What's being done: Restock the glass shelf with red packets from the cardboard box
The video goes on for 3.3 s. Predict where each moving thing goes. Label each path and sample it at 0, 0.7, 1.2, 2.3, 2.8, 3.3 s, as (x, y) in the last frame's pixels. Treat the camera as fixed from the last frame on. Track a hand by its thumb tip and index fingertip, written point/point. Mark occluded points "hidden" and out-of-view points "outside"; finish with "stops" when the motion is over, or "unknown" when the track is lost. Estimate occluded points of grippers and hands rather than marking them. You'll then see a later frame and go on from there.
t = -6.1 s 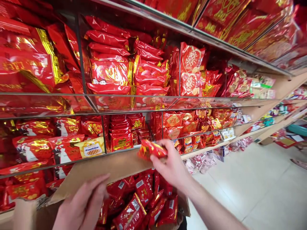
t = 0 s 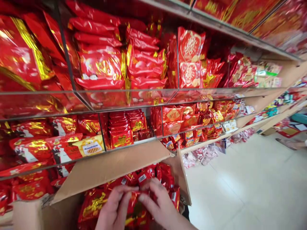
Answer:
small red and gold packet: (136, 206) (137, 202) (144, 136) (137, 126) stops
left hand: (131, 197)/(133, 193) (119, 192)/(118, 183) (93, 174)/(90, 161) unknown
right hand: (139, 200)/(140, 198) (139, 203)/(140, 188) (144, 143)/(146, 136) (138, 129)/(146, 114) (148, 195)/(142, 194) (149, 192)/(151, 207)

